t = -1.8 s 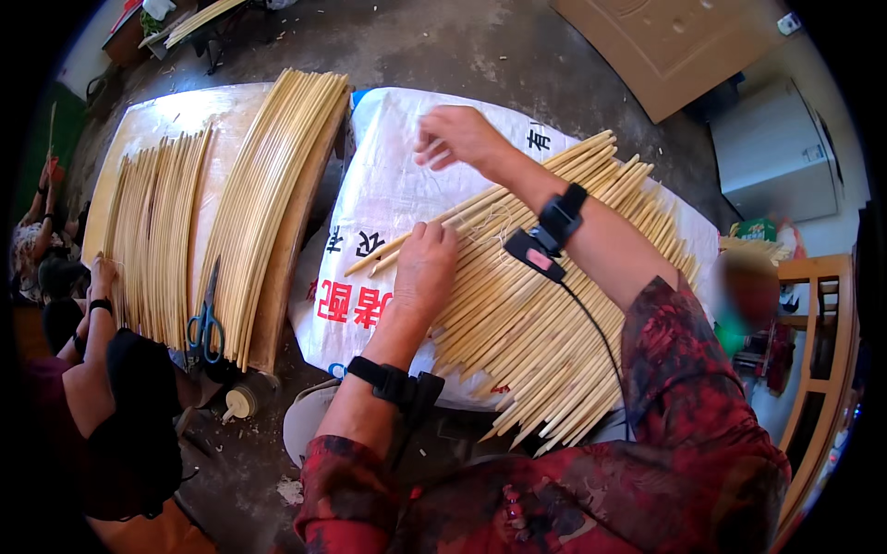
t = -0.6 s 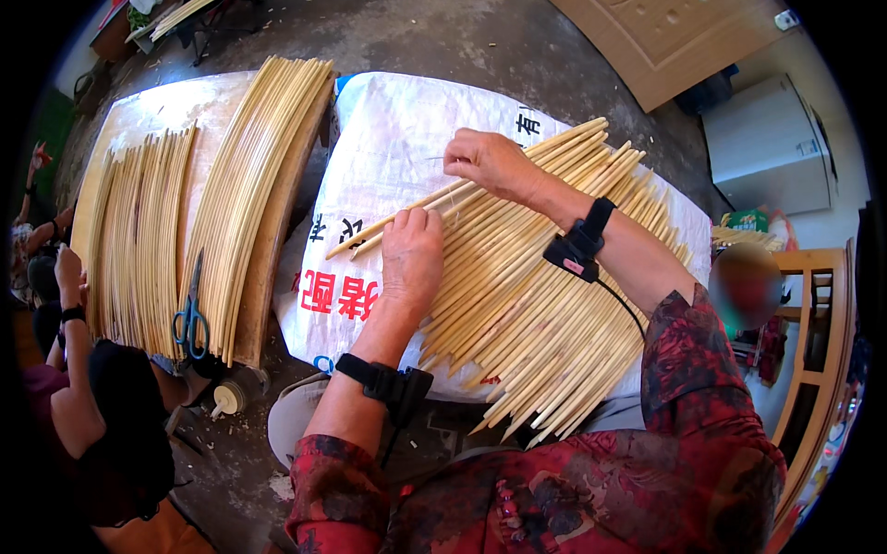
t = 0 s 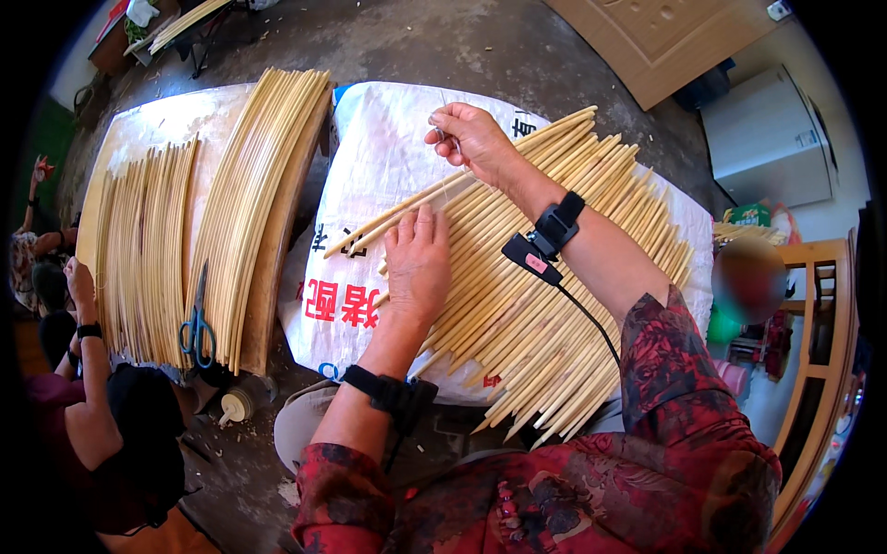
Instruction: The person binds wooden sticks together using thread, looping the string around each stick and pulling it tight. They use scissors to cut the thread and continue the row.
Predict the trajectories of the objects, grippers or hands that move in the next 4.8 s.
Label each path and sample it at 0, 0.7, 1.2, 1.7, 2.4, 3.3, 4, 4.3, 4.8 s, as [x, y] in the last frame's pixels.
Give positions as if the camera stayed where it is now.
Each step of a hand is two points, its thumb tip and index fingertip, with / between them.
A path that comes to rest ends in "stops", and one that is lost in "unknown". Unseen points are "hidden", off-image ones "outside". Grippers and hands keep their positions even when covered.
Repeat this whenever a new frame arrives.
needle with white thread: [441, 132] [470, 135] [513, 271] [482, 223] [450, 209] [448, 210] [466, 222] [464, 221] [440, 205]
left hand: [437, 241]/[435, 211] [445, 241]/[448, 217] [406, 226]/[407, 221] [409, 228]/[403, 226] [412, 226]/[410, 227] [410, 236]/[413, 232] [416, 231]/[416, 228] [416, 235]/[419, 231] [422, 236]/[424, 233]
right hand: [432, 117]/[432, 125] [477, 144]/[475, 139] [530, 273]/[518, 273] [491, 226]/[496, 221] [469, 222]/[461, 214] [468, 224]/[460, 212] [474, 227]/[475, 227] [472, 225]/[473, 224] [455, 212]/[465, 211]

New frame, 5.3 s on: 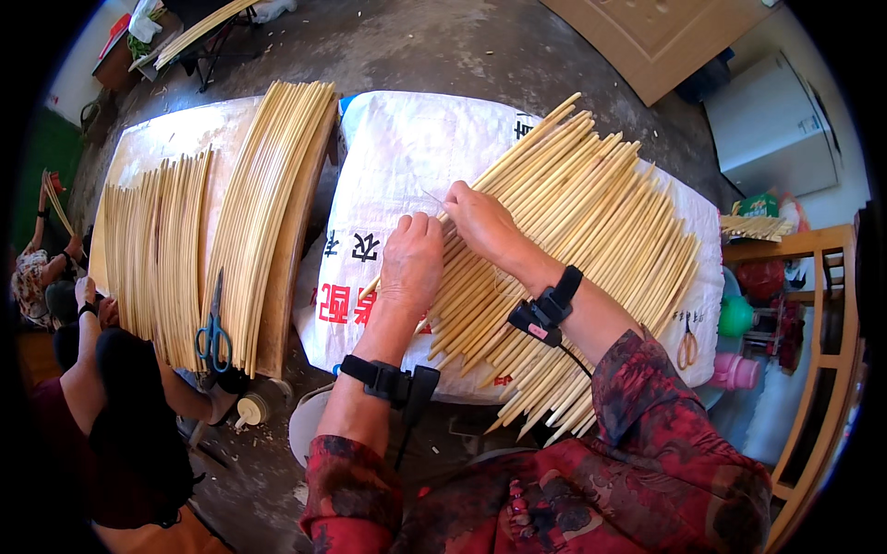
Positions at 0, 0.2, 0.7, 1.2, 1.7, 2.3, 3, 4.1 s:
needle with white thread: [437, 201] [447, 209] [365, 167] [483, 82] [449, 201] [433, 139] [496, 192] [479, 199]
left hand: [432, 241]/[433, 236] [436, 244]/[437, 239] [444, 251]/[447, 241] [439, 248]/[439, 237] [439, 243]/[437, 237] [440, 245]/[440, 232] [417, 231]/[418, 224] [417, 238]/[417, 232]
right hand: [449, 204]/[454, 202] [450, 206]/[455, 204] [381, 170]/[385, 175] [463, 46]/[458, 42] [458, 202]/[458, 195] [437, 151]/[440, 151] [522, 189]/[507, 180] [480, 227]/[481, 220]

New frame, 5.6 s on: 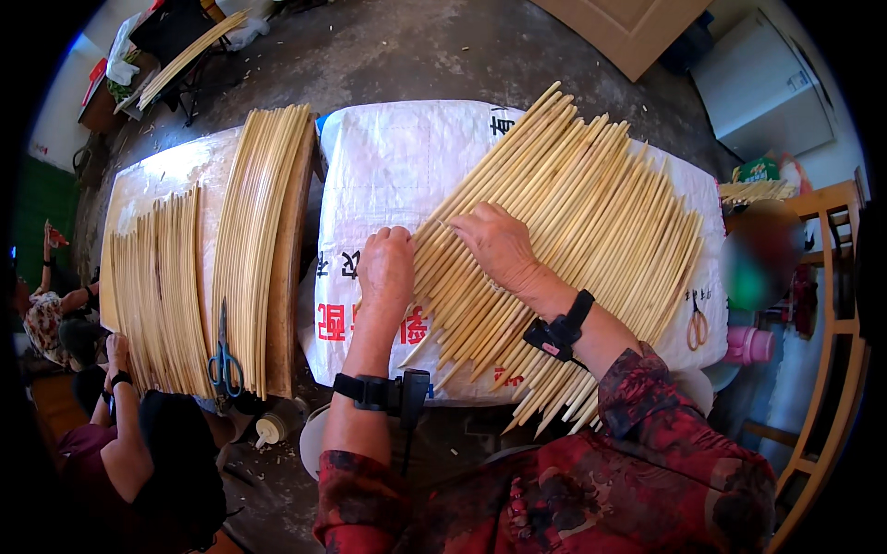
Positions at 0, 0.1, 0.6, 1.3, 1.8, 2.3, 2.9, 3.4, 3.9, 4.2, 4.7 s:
needle with white thread: [446, 224] [446, 225] [447, 226] [445, 226] [444, 226] [456, 229] [451, 227] [430, 217] [427, 213] [420, 208] [419, 206]
right hand: [464, 231]/[460, 225] [465, 233]/[457, 225] [466, 234]/[457, 225] [463, 231]/[457, 224] [457, 229]/[455, 228] [468, 233]/[470, 226] [462, 230]/[464, 226] [444, 219]/[456, 217] [438, 212]/[447, 212] [431, 210]/[448, 217] [437, 208]/[444, 222]

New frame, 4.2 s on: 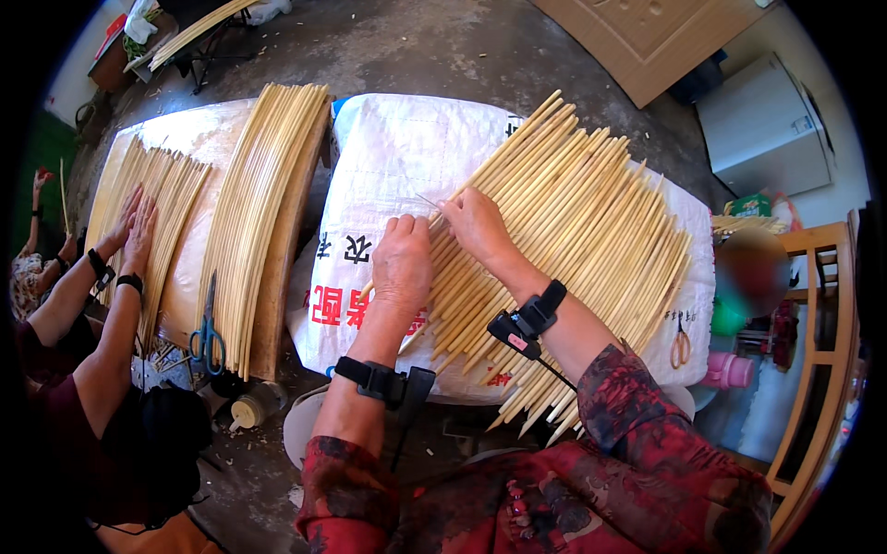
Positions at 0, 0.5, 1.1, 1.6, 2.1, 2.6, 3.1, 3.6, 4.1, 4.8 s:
needle with white thread: [428, 202] [427, 200] [419, 193] [428, 48] [450, 187] [444, 198] [429, 168] [483, 96] [572, 379] [507, 193]
single wooden stick: [463, 187] [461, 187] [453, 184] [470, 205] [469, 195] [467, 196] [463, 195] [471, 194] [482, 185] [482, 185]
left hand: [419, 241]/[423, 236] [422, 241]/[425, 233] [419, 242]/[421, 237] [430, 245]/[432, 239] [428, 241]/[431, 232] [434, 241]/[437, 229] [434, 244]/[436, 235] [427, 211]/[430, 203] [443, 202]/[427, 200] [408, 217]/[407, 218]
right hand: [439, 205]/[454, 214] [446, 204]/[449, 218] [425, 194]/[426, 195] [436, 56]/[429, 67] [454, 198]/[449, 191] [451, 202]/[452, 199] [436, 170]/[438, 171] [493, 110]/[472, 118] [649, 401]/[597, 440] [521, 205]/[511, 195]

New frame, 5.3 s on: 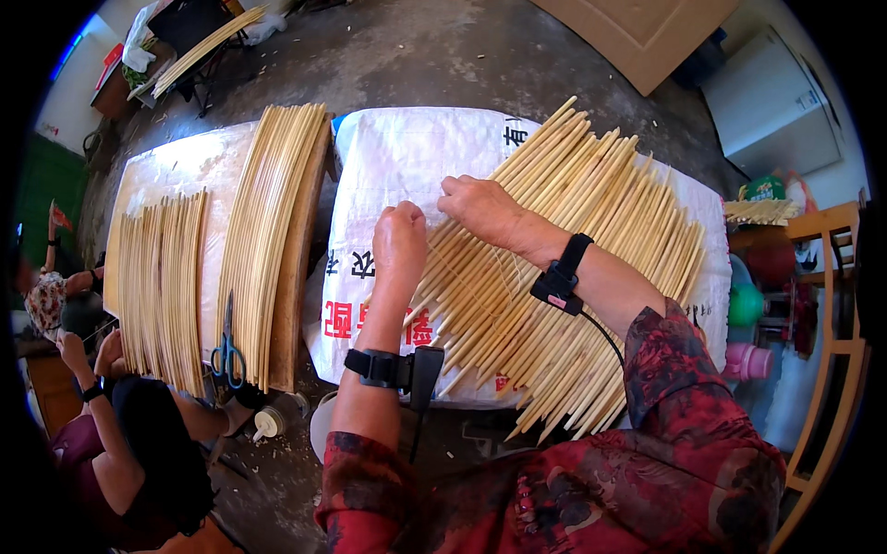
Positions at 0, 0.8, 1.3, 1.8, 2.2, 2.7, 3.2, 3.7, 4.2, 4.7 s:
needle with white thread: [441, 202] [435, 228] [428, 233] [446, 229] [476, 239] [514, 211] [558, 208] [465, 223] [445, 217] [446, 221]
left hand: [416, 216]/[416, 219] [423, 221]/[427, 224] [420, 223]/[424, 226] [418, 224]/[417, 224] [415, 219]/[415, 220] [413, 221]/[417, 225] [411, 232]/[411, 227] [418, 216]/[423, 198] [430, 218]/[430, 215] [428, 225]/[431, 216]
right hand: [455, 211]/[450, 210] [446, 231]/[440, 231] [439, 238]/[441, 235] [473, 239]/[467, 235] [517, 259]/[511, 257] [595, 203]/[594, 203] [685, 162]/[675, 157] [478, 227]/[480, 223] [455, 222]/[460, 221] [455, 226]/[461, 221]

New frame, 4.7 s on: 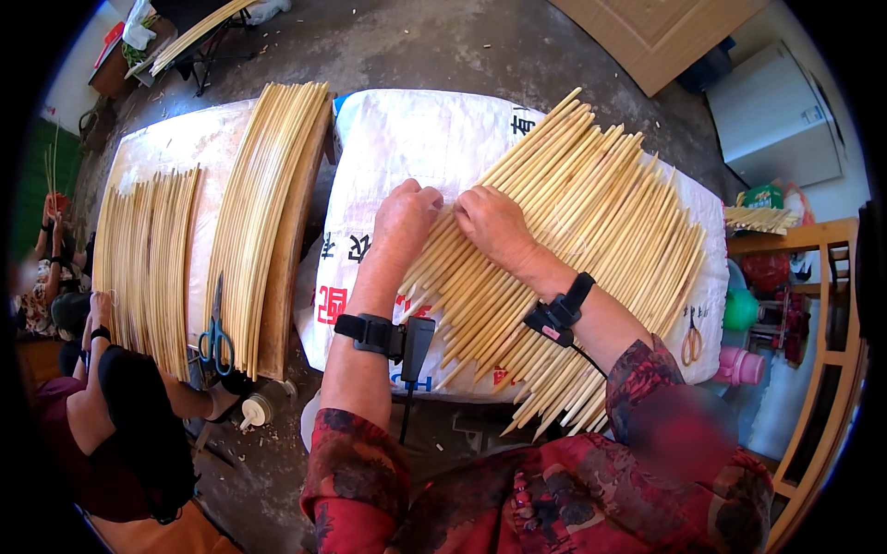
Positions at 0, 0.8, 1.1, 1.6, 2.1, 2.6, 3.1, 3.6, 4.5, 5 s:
needle with white thread: [449, 208] [460, 207] [461, 208] [463, 210] [484, 195] [529, 178] [452, 243] [449, 193] [427, 224] [501, 223]
left hand: [431, 211]/[433, 202] [432, 207]/[431, 206] [427, 204]/[428, 203] [451, 210]/[447, 212] [453, 214]/[450, 214] [454, 217]/[454, 218] [454, 229]/[458, 242] [422, 208]/[425, 210] [417, 206]/[426, 213] [411, 201]/[419, 200]
right hand: [458, 213]/[465, 209] [472, 209]/[479, 207] [473, 213]/[481, 208] [474, 213]/[480, 210] [497, 197]/[504, 193] [546, 187]/[551, 186] [457, 291]/[465, 285] [475, 190]/[467, 187] [449, 226]/[443, 222] [577, 225]/[575, 223]

